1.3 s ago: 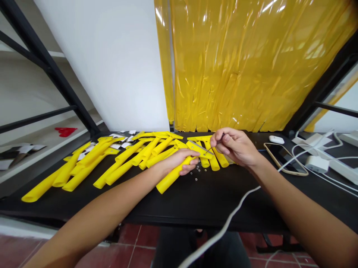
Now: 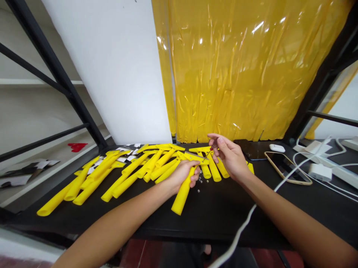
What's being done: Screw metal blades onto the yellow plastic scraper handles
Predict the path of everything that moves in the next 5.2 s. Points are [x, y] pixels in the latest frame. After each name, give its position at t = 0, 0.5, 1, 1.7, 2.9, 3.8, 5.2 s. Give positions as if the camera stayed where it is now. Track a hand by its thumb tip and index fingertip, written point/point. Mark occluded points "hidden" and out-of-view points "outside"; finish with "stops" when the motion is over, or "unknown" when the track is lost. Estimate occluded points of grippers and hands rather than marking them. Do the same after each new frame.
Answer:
left hand: [201, 162]/[196, 170] [199, 161]/[196, 170] [197, 159]/[194, 168] [198, 160]/[195, 170] [199, 160]/[197, 166] [204, 161]/[201, 163] [209, 173]/[205, 167]
right hand: [217, 140]/[209, 138] [217, 140]/[211, 136] [216, 141]/[213, 138] [216, 141]/[211, 138] [215, 140]/[213, 139] [214, 145]/[209, 146] [214, 147]/[213, 145]

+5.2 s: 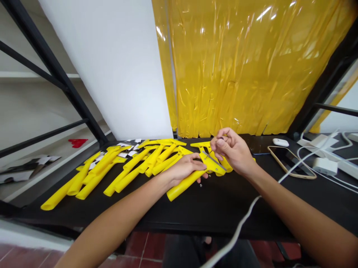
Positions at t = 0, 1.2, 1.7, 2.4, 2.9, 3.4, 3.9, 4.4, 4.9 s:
yellow scraper with fitted blade: [195, 176] [195, 179] [196, 178] [195, 178] [195, 177] [195, 178] [193, 175] [196, 149] hidden
small screwdriver: [215, 147] [215, 148] [213, 147] [213, 144] [212, 145] [211, 144] [211, 142] [224, 133] hidden
left hand: [211, 167]/[207, 162] [210, 168]/[209, 163] [210, 168]/[209, 163] [209, 167]/[208, 162] [208, 166]/[207, 160] [208, 165]/[206, 159] [205, 162]/[203, 158] [195, 153]/[203, 151] [195, 157]/[198, 153]
right hand: [217, 141]/[216, 139] [216, 139]/[215, 138] [217, 138]/[212, 138] [214, 139]/[214, 137] [218, 136]/[212, 135] [216, 137]/[212, 135] [217, 137]/[214, 135] [221, 134]/[217, 132] [203, 165]/[200, 158]

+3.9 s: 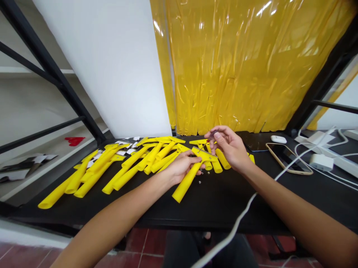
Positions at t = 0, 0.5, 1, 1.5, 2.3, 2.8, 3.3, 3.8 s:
yellow scraper with fitted blade: [192, 172] [195, 146] hidden hidden hidden hidden hidden hidden
small screwdriver: [210, 139] [224, 130] hidden hidden hidden hidden hidden hidden
metal scraper blade: hidden hidden hidden hidden [213, 146] [224, 151] [226, 153] [227, 155]
left hand: [204, 159]/[202, 155] [194, 150]/[202, 148] [194, 154]/[197, 151] [196, 160]/[202, 152] [193, 157]/[200, 154] [191, 158]/[198, 149] [195, 160]/[202, 148] [190, 160]/[196, 150]
right hand: [217, 134]/[213, 132] [221, 130]/[216, 128] [202, 162]/[199, 155] [205, 173]/[197, 145] [213, 160]/[208, 134] [225, 161]/[218, 138] [206, 172]/[197, 144] [246, 157]/[239, 145]

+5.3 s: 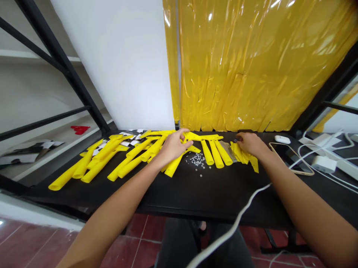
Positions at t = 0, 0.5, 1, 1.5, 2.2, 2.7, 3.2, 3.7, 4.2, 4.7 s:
yellow plastic scraper handle: [178, 159] [182, 152] [181, 152] [182, 153] [181, 153] [182, 153] [186, 154] stops
metal scraper blade: [228, 152] [228, 152] [228, 152] [228, 152] [228, 152] [228, 149] [208, 148] [201, 149] stops
left hand: [193, 142]/[190, 132] [198, 145]/[191, 127] [195, 147]/[194, 138] [194, 150]/[193, 141] [193, 147]/[191, 143] [195, 149]/[192, 148] [200, 156]/[200, 148] [202, 152]/[192, 156] [202, 149]/[189, 153] [199, 145]/[191, 152]
right hand: [239, 141]/[236, 137] [214, 145]/[211, 146] [207, 161]/[203, 160] [202, 161]/[201, 164] [222, 144]/[220, 142] [231, 159]/[224, 139] [209, 161]/[201, 134] [202, 161]/[196, 136] [200, 153]/[200, 148] [207, 141]/[210, 145]

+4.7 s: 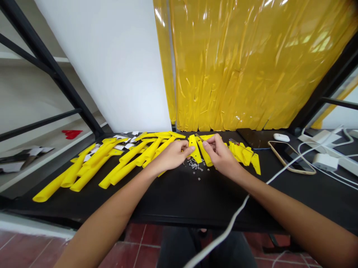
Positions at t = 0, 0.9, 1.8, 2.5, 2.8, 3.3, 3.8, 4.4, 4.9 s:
yellow plastic scraper handle: [180, 159] [180, 161] [180, 159] [180, 160] [180, 164] stops
metal scraper blade: [199, 149] [198, 152] [196, 150] [196, 152] [198, 156] [197, 156] [197, 157] [201, 156] [201, 153]
yellow plastic clamp plate: hidden hidden [239, 152] [238, 149] [206, 151] [201, 151] [198, 156] stops
left hand: [196, 148]/[187, 155] [199, 152]/[192, 158] [196, 151]/[185, 155] [197, 151]/[187, 158] [200, 155]/[190, 164] [199, 154]/[191, 163] [196, 156]/[193, 162] [203, 159]/[195, 164] [201, 158]/[195, 159]
right hand: [203, 143]/[208, 146] [196, 156]/[201, 153] [244, 165]/[231, 142] [238, 160]/[228, 133] [209, 168]/[199, 133] [205, 167]/[196, 135] [202, 169]/[191, 143] [198, 170]/[192, 140] [197, 158]/[199, 153]

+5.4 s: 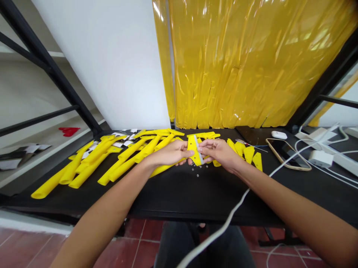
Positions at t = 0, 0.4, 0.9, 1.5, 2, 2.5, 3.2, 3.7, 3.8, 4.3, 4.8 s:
yellow plastic scraper handle: [176, 162] [176, 162] [177, 161] [175, 161] [171, 157] [172, 159] [174, 162] [174, 163] [174, 162] [174, 159] [177, 153]
metal scraper blade: [199, 150] [200, 149] [199, 150] [199, 149] [191, 144] [193, 146] [193, 140] [193, 140] [194, 141] [195, 139] [198, 138]
yellow plastic clamp plate: [194, 150] [195, 150] [194, 150] [193, 150] [187, 145] [189, 146] [189, 141] [189, 141] [191, 142] [192, 141] [195, 138]
left hand: [197, 155]/[193, 157] [198, 154]/[194, 157] [201, 156]/[190, 158] [197, 151]/[190, 157] [190, 148]/[183, 153] [194, 151]/[186, 155] [195, 148]/[191, 158] [195, 147]/[192, 156] [196, 148]/[193, 154] [196, 145]/[187, 139] [193, 149]/[199, 147]
right hand: [196, 151]/[197, 149] [194, 154]/[198, 150] [195, 154]/[198, 150] [196, 151]/[196, 150] [208, 168]/[205, 166] [203, 162]/[203, 163] [197, 151]/[198, 155] [196, 151]/[197, 148] [196, 152]/[197, 146] [195, 148]/[199, 155] [199, 144]/[202, 149]

